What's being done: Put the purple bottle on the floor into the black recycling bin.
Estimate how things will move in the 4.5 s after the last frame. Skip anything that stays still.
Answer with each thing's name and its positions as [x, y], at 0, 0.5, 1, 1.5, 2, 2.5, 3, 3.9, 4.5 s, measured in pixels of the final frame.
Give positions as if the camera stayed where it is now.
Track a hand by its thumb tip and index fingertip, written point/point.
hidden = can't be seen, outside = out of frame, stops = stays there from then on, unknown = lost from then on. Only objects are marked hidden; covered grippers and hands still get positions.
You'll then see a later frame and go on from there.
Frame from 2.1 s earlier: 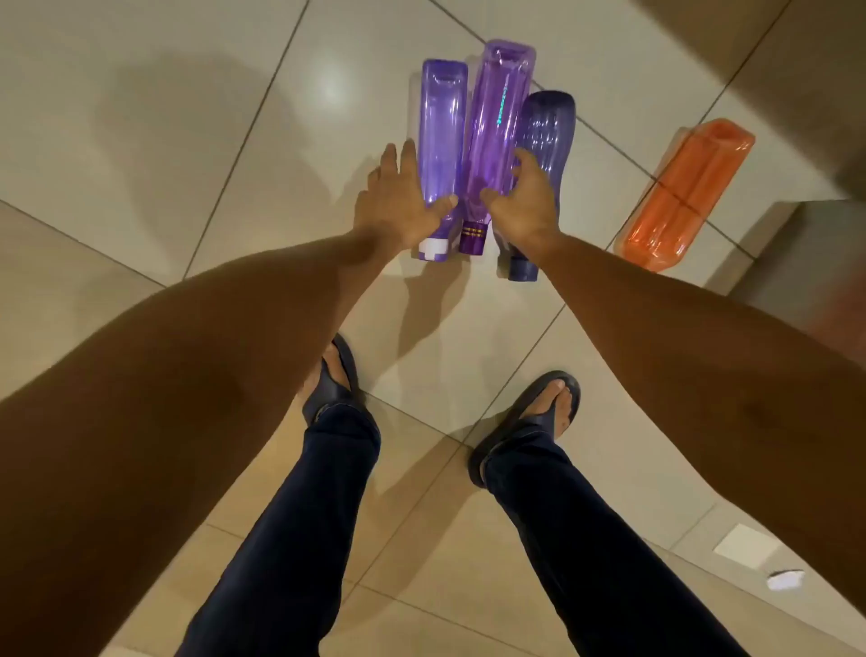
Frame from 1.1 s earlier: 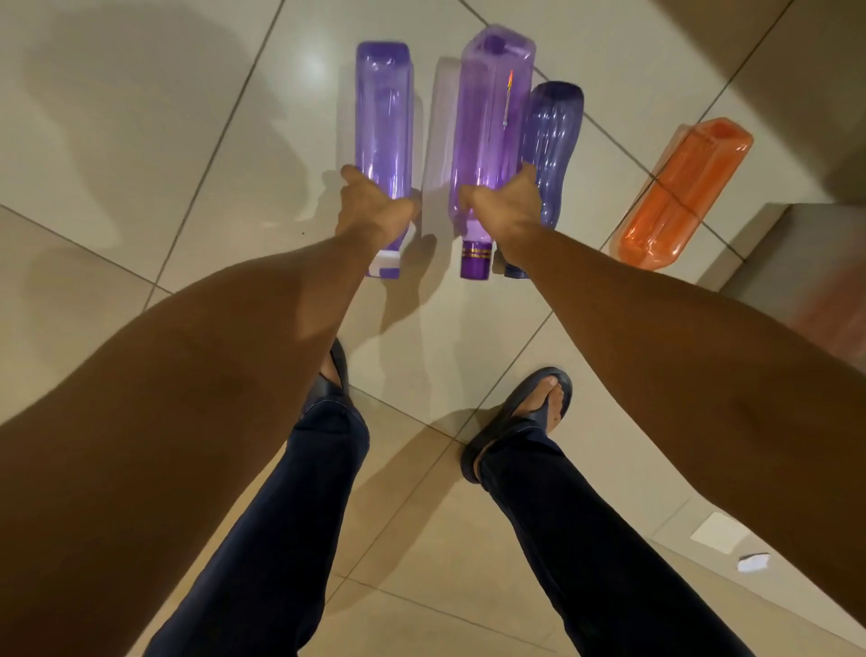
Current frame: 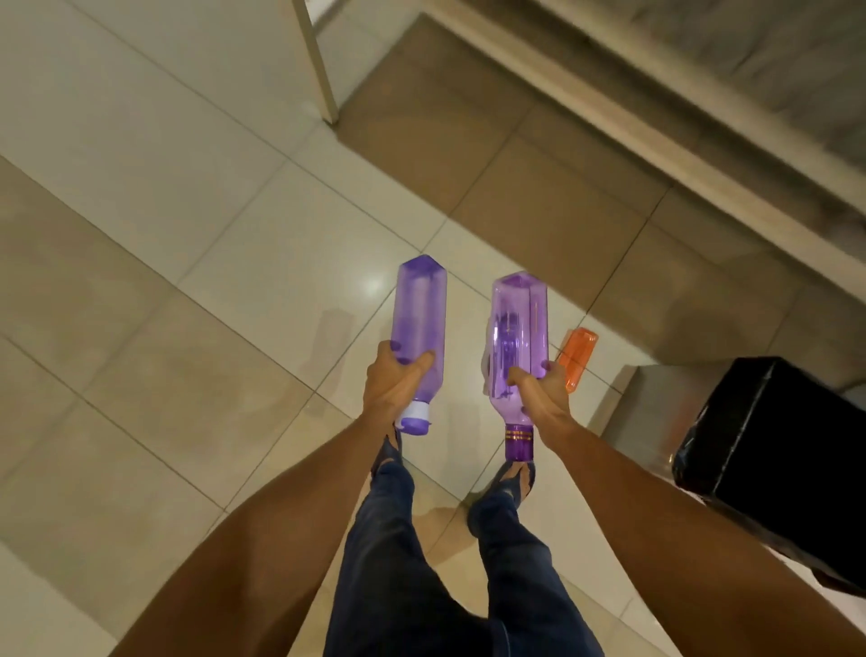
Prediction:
violet bottle with white-collared cap: [418, 339] [407, 319] [499, 366] [732, 576] outside outside outside [858, 486] [732, 439]
clear purple bottle with gold-banded cap: [518, 358] [541, 369] [611, 449] outside outside outside outside outside [738, 457]
left hand: [431, 356]/[402, 349] [420, 338]/[389, 321] [515, 400]/[484, 362] [757, 642]/[694, 546] outside outside outside [863, 493]/[829, 489] [734, 445]/[712, 444]
right hand: [507, 378]/[535, 366] [519, 393]/[557, 377] [584, 475]/[627, 459] outside outside outside outside outside [736, 450]/[722, 464]

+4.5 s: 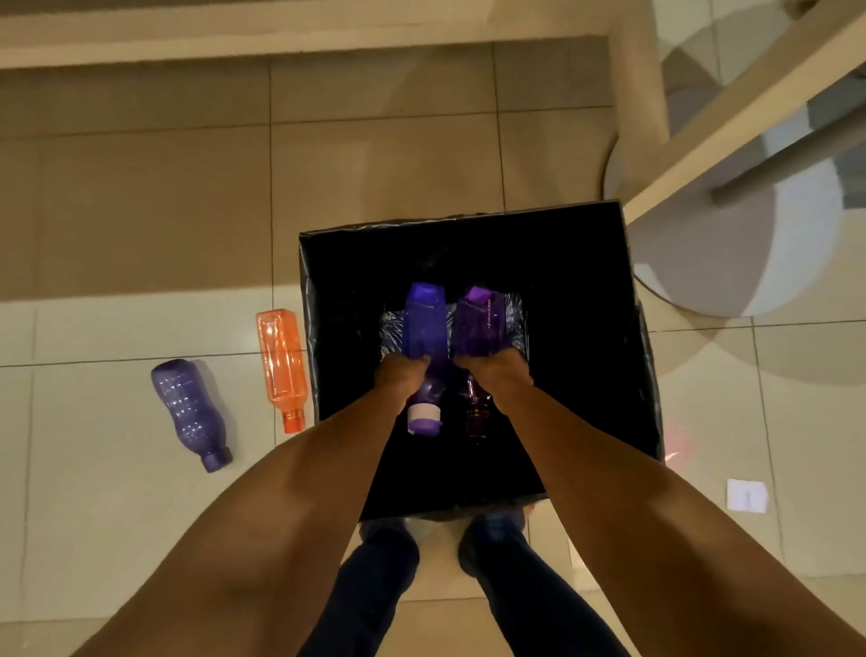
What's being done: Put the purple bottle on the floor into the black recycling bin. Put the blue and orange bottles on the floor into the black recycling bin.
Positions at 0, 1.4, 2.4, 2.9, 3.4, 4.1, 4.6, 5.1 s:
left hand: [429, 357]/[417, 369] [414, 429]/[398, 415] outside unknown
right hand: [445, 357]/[479, 366] [471, 406]/[485, 401] outside unknown

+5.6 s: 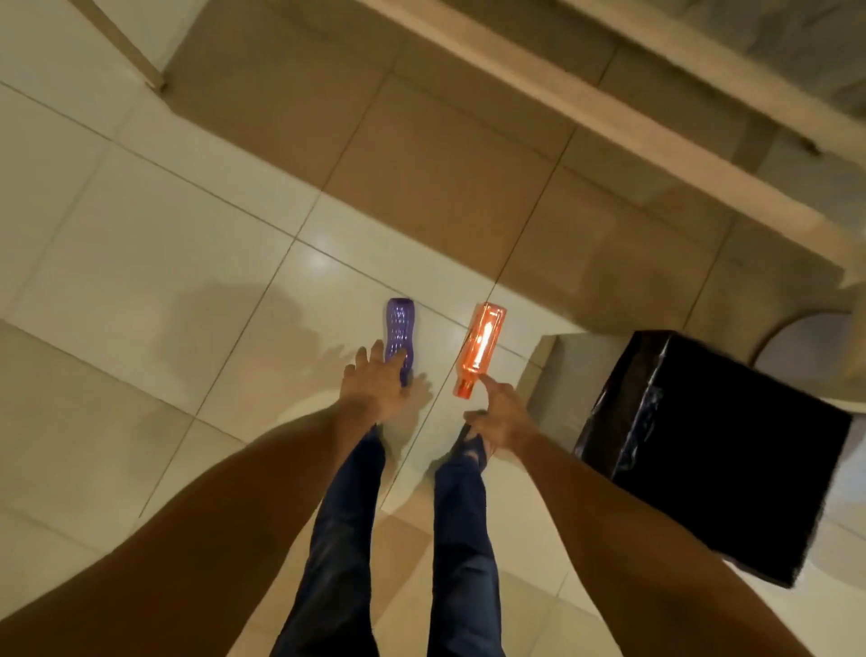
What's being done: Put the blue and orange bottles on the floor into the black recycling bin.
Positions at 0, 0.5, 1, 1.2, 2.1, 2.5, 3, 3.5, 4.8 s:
dark blue ribbed bottle: [399, 339] [399, 339] [399, 339] [399, 339] [400, 336] [392, 337] [397, 351] [403, 361] [680, 628]
orange square bottle: [479, 347] [479, 347] [479, 347] [479, 347] [478, 339] [470, 353] [487, 368] [531, 389] outside
left hand: [413, 382]/[400, 346] [408, 378]/[407, 343] [414, 373]/[415, 340] [413, 371]/[412, 335] [409, 358]/[387, 336] [409, 361]/[380, 340] [421, 385]/[387, 346] [434, 403]/[399, 350] outside/[691, 625]
right hand: [466, 414]/[478, 374] [460, 386]/[471, 355] [459, 379]/[468, 350] [460, 372]/[470, 343] [455, 352]/[486, 345] [450, 372]/[487, 354] [462, 395]/[514, 362] [487, 429]/[565, 379] outside

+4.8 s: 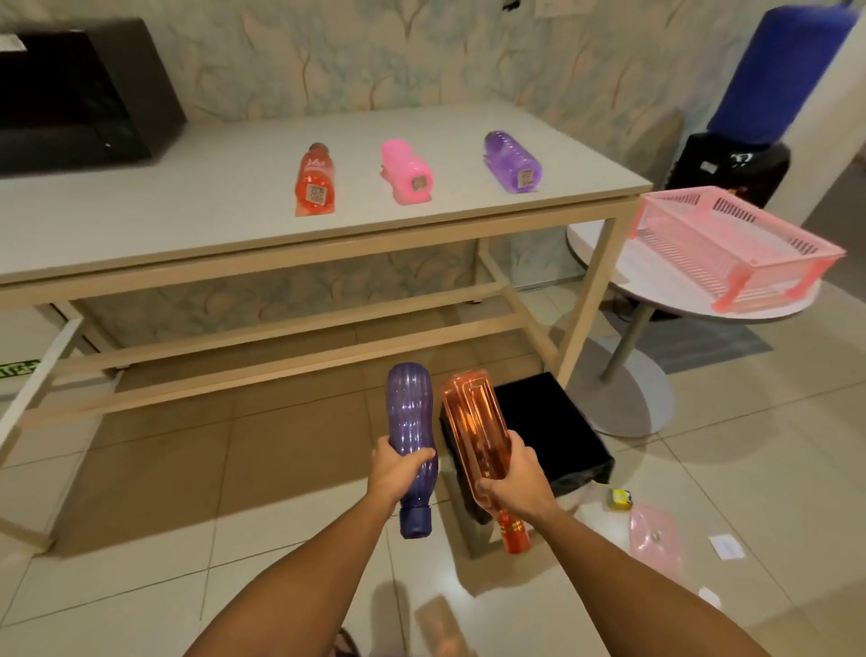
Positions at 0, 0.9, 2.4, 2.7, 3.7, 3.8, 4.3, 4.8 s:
dark blue ribbed bottle: [411, 446] [551, 448] [530, 399] [531, 412] [490, 468] [486, 471] [476, 475] [475, 470]
orange square bottle: [483, 454] [632, 482] [595, 400] [582, 408] [540, 455] [538, 454] [529, 465] [530, 460]
left hand: [435, 454]/[405, 438] [569, 457]/[528, 436] [541, 403]/[518, 418] [540, 414]/[519, 430] [500, 473]/[486, 483] [496, 477]/[481, 487] [485, 487]/[467, 492] [485, 487]/[469, 487]
right hand: [474, 486]/[498, 436] [615, 502]/[651, 464] [588, 392]/[601, 391] [576, 400]/[586, 406] [533, 449]/[548, 460] [532, 452]/[547, 462] [519, 469]/[537, 473] [524, 474]/[534, 475]

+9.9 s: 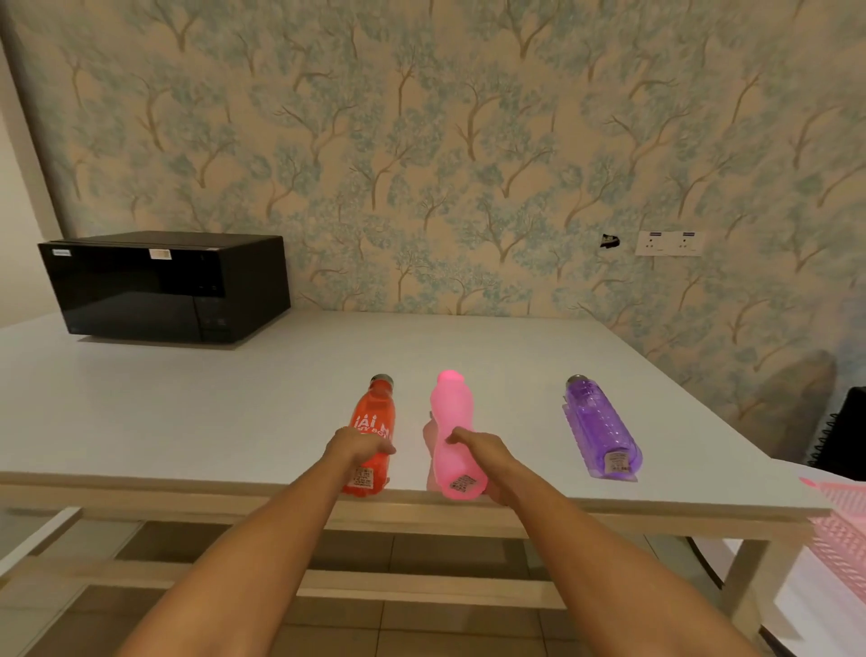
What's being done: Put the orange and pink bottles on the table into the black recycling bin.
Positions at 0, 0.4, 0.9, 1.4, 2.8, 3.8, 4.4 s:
red-orange bottle with white lettering: [371, 435] [401, 477] outside outside outside outside outside
pink bottle: [456, 435] [501, 488] outside outside outside outside outside
left hand: [397, 450]/[364, 441] [437, 493]/[409, 490] outside outside outside outside outside
right hand: [449, 442]/[456, 444] [526, 547]/[510, 512] outside outside outside outside outside

